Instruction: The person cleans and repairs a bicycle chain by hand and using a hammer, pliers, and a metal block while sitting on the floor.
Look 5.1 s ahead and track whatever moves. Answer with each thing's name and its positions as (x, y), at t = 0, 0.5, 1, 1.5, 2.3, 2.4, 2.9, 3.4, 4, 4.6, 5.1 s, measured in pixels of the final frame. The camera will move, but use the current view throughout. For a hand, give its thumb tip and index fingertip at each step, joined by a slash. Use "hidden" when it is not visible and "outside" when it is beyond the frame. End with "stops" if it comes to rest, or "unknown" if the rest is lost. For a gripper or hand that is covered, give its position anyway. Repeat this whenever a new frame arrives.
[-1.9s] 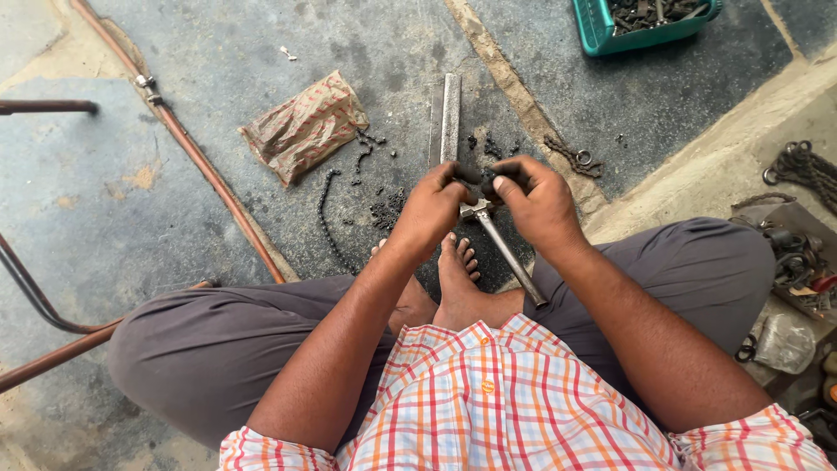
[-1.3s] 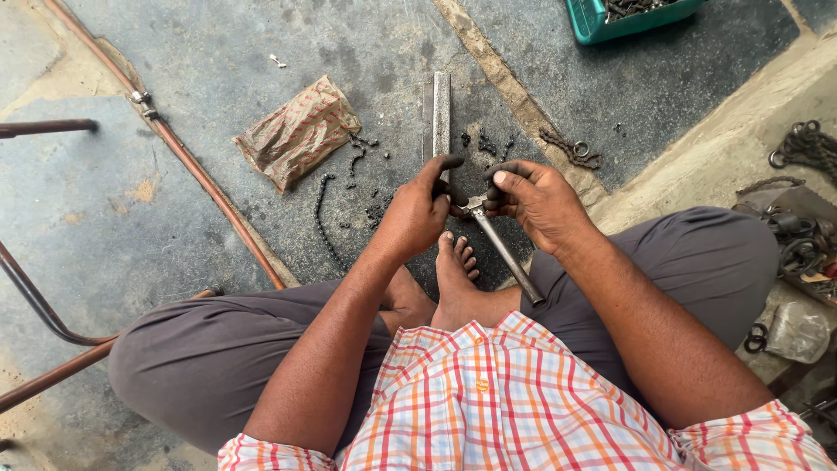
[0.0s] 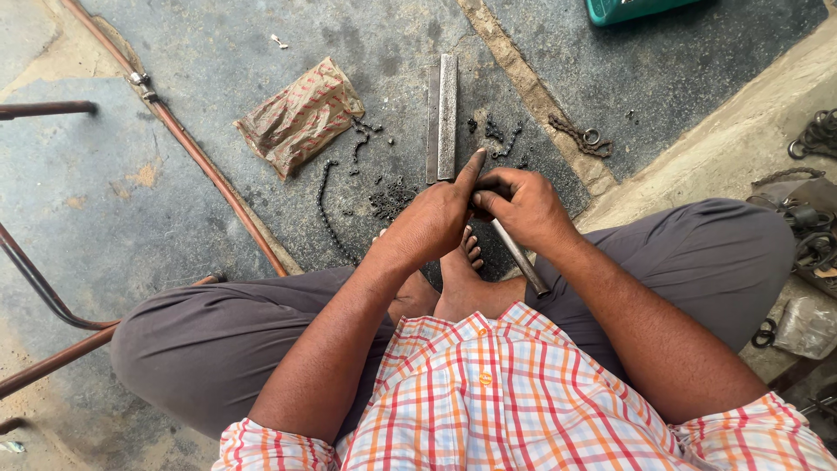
metal pliers: hidden hidden hidden hidden hidden hidden hidden (527, 223) (530, 149) (480, 156) (468, 168)
bicycle chain: (472, 200) (474, 192) (465, 189) (456, 186) (374, 149) (371, 147) (376, 151) (375, 155) (373, 156) (404, 202) (400, 214)
left hand: (463, 210)/(471, 147) (468, 199)/(465, 137) (464, 195)/(468, 132) (459, 198)/(447, 152) (415, 160)/(419, 156) (414, 162)/(417, 157) (416, 163)/(414, 166) (416, 161)/(415, 168) (420, 166)/(419, 166) (423, 154)/(424, 142) (432, 163)/(438, 151)
right hand: (477, 197)/(472, 191) (483, 184)/(478, 178) (482, 184)/(484, 175) (471, 182)/(475, 170) (439, 150)/(437, 136) (440, 151)/(436, 139) (439, 150)/(433, 139) (484, 165)/(486, 158) (527, 169)/(546, 157) (476, 175)/(485, 178) (473, 188)/(470, 171)

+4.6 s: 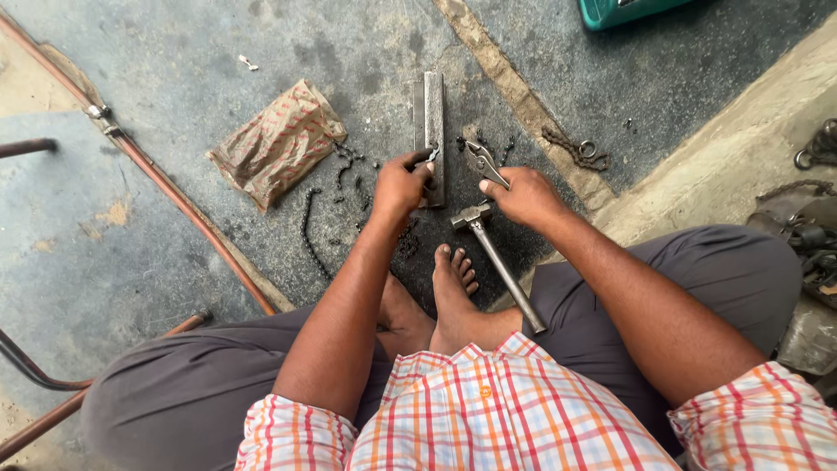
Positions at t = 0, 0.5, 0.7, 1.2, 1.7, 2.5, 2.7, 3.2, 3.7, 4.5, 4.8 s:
steel hammer: (498, 262) (498, 262) (498, 262) (498, 262) (498, 262) (498, 262) (498, 262) (498, 262) (496, 266) (445, 191) (443, 191)
metal pliers: (490, 169) (477, 181) (475, 180) (481, 172) (478, 169) (469, 171) stops
bicycle chain: (411, 216) (408, 230) (414, 229) (410, 227) (411, 236) (362, 230) (360, 227) (362, 211) (385, 202) (384, 192) (384, 193)
left hand: (430, 166)/(429, 153) (439, 176)/(444, 163) (441, 178)/(447, 169) (433, 168)/(441, 161) (445, 172)/(448, 168) (427, 180)/(414, 180) (427, 177)/(414, 177) (420, 175)/(410, 169) (506, 259)/(501, 275) (443, 215)/(424, 210) (439, 212)/(424, 214)
right hand: (485, 187)/(494, 189) (483, 201)/(479, 181) (479, 198)/(474, 175) (476, 192)/(485, 195) (471, 183)/(487, 189) (468, 182)/(479, 187) (465, 181)/(477, 184) (469, 181)/(479, 186) (468, 181)/(476, 182) (465, 174)/(472, 178) (471, 179)/(473, 179)

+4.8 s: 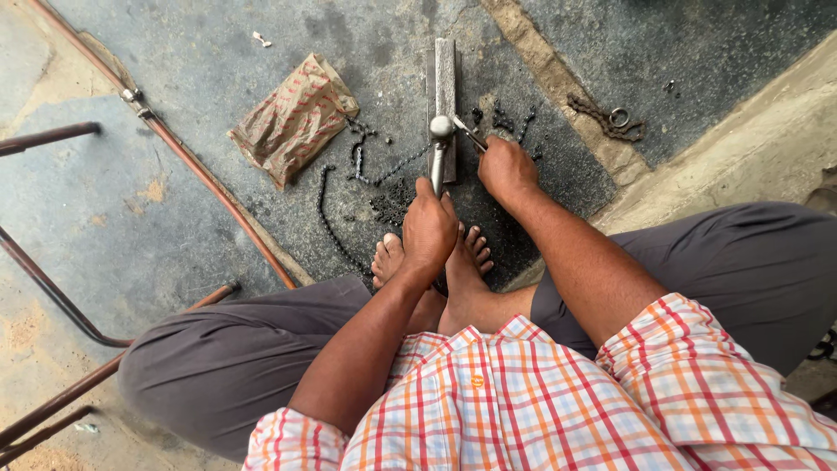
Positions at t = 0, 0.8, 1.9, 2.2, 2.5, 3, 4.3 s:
steel hammer: (437, 175) (438, 178) (506, 233) (462, 214) stops
bicycle chain: (395, 169) (403, 171) (403, 168) (385, 179) (379, 180) (441, 139) (448, 143)
left hand: (446, 191)/(431, 193) (440, 190)/(426, 191) (501, 250)/(487, 238) (447, 150)/(434, 129) (436, 142)/(432, 140) (429, 149)/(431, 149) (435, 158)/(429, 157)
right hand: (486, 154)/(489, 154) (491, 158)/(495, 156) (487, 146)/(493, 146) (496, 147)/(497, 149) (487, 155)/(492, 157) (498, 145)/(499, 149) (508, 147)/(507, 149)

